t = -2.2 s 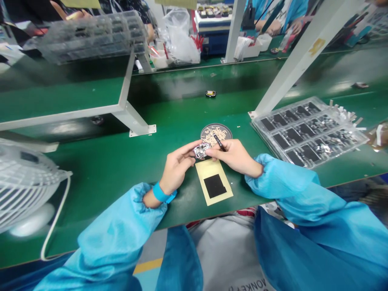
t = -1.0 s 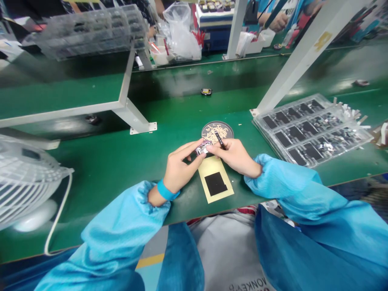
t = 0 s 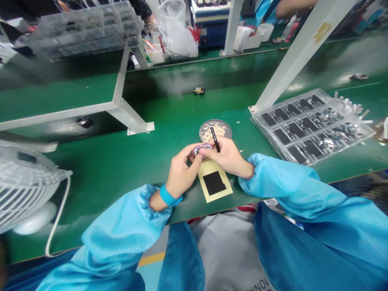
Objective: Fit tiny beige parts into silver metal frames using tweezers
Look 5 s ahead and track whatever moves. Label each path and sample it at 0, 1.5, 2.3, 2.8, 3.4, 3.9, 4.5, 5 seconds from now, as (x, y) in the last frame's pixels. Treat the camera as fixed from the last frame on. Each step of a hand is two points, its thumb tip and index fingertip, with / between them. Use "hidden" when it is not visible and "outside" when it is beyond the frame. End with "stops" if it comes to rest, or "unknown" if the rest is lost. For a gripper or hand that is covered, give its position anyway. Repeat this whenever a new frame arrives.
black tweezers: (215, 140) (226, 129) (217, 142) (227, 116) (217, 104) (218, 106) stops
silver metal frame: (202, 150) (182, 112) (139, 112) stops
left hand: (204, 153)/(205, 145) (177, 117)/(176, 110) (189, 123)/(191, 138) (192, 138)/(195, 137) stops
right hand: (196, 153)/(208, 150) (221, 130)/(218, 132) (212, 145)/(207, 142) (228, 114)/(226, 118) (214, 106)/(217, 107) (215, 106)/(217, 108) stops

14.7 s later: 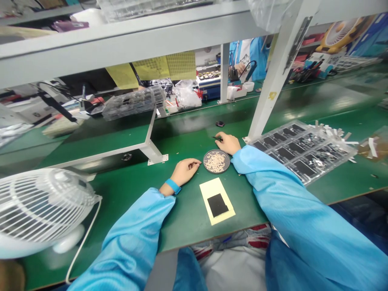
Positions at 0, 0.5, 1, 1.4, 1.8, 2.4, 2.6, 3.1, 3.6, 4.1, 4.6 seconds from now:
black tweezers: (218, 138) (218, 139) (218, 139) (219, 138) (218, 139) (218, 139) (219, 139) (229, 142) (225, 144) (227, 136) (220, 166)
silver metal frame: (220, 124) (220, 124) (220, 124) (220, 124) (220, 124) (220, 124) (220, 124) (220, 124) (216, 123) (209, 130) (203, 159)
left hand: (198, 164)/(201, 164) (198, 165)/(201, 164) (198, 164)/(201, 164) (198, 165)/(201, 164) (198, 165)/(201, 164) (198, 165)/(201, 164) (198, 164)/(200, 163) (202, 145)/(204, 141) (209, 128)/(211, 124) (206, 132)/(203, 132) (198, 163)/(202, 160)
right hand: (217, 141)/(217, 137) (217, 141)/(216, 138) (216, 141)/(216, 139) (217, 141)/(216, 139) (216, 141)/(217, 139) (217, 141)/(216, 141) (217, 141)/(216, 141) (225, 140)/(224, 146) (223, 147)/(227, 150) (223, 140)/(231, 147) (213, 174)/(214, 172)

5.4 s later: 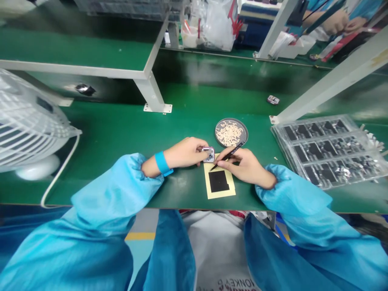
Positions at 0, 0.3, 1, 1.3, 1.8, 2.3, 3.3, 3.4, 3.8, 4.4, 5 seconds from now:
black tweezers: (228, 155) (230, 154) (258, 145) (251, 149) (247, 150) (247, 149) (254, 144) (273, 152) (381, 159) (344, 138) (234, 136)
silver metal frame: (208, 154) (208, 154) (212, 153) (214, 154) (214, 154) (214, 154) (220, 147) (221, 146) (225, 152) (218, 153) (218, 139)
left hand: (207, 155)/(209, 158) (207, 156)/(210, 158) (220, 154)/(219, 150) (216, 152)/(220, 149) (216, 153)/(220, 148) (217, 152)/(221, 148) (217, 148)/(216, 138) (218, 149)/(216, 137) (221, 150)/(216, 143) (218, 142)/(218, 143) (216, 144)/(217, 132)
right hand: (217, 165)/(217, 161) (220, 161)/(221, 159) (239, 149)/(239, 147) (233, 153)/(231, 150) (231, 153)/(228, 150) (231, 154)/(229, 150) (246, 152)/(244, 159) (271, 144)/(261, 156) (361, 164)/(366, 162) (312, 149)/(317, 143) (224, 143)/(222, 137)

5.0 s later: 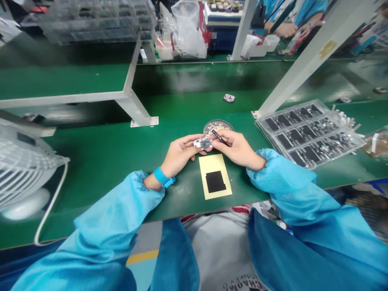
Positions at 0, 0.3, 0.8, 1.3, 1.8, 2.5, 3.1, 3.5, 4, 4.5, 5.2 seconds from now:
black tweezers: (219, 137) (219, 139) (220, 137) (222, 136) (228, 138) (226, 141) (237, 168) (221, 143) (220, 143) (220, 142) (217, 140)
right hand: (211, 146)/(209, 140) (208, 147)/(209, 151) (209, 142)/(213, 153) (210, 140)/(215, 148) (226, 134)/(221, 139) (220, 140)/(217, 144) (224, 163)/(222, 171) (208, 147)/(210, 136) (207, 148)/(209, 137) (208, 147)/(210, 136) (204, 147)/(213, 148)

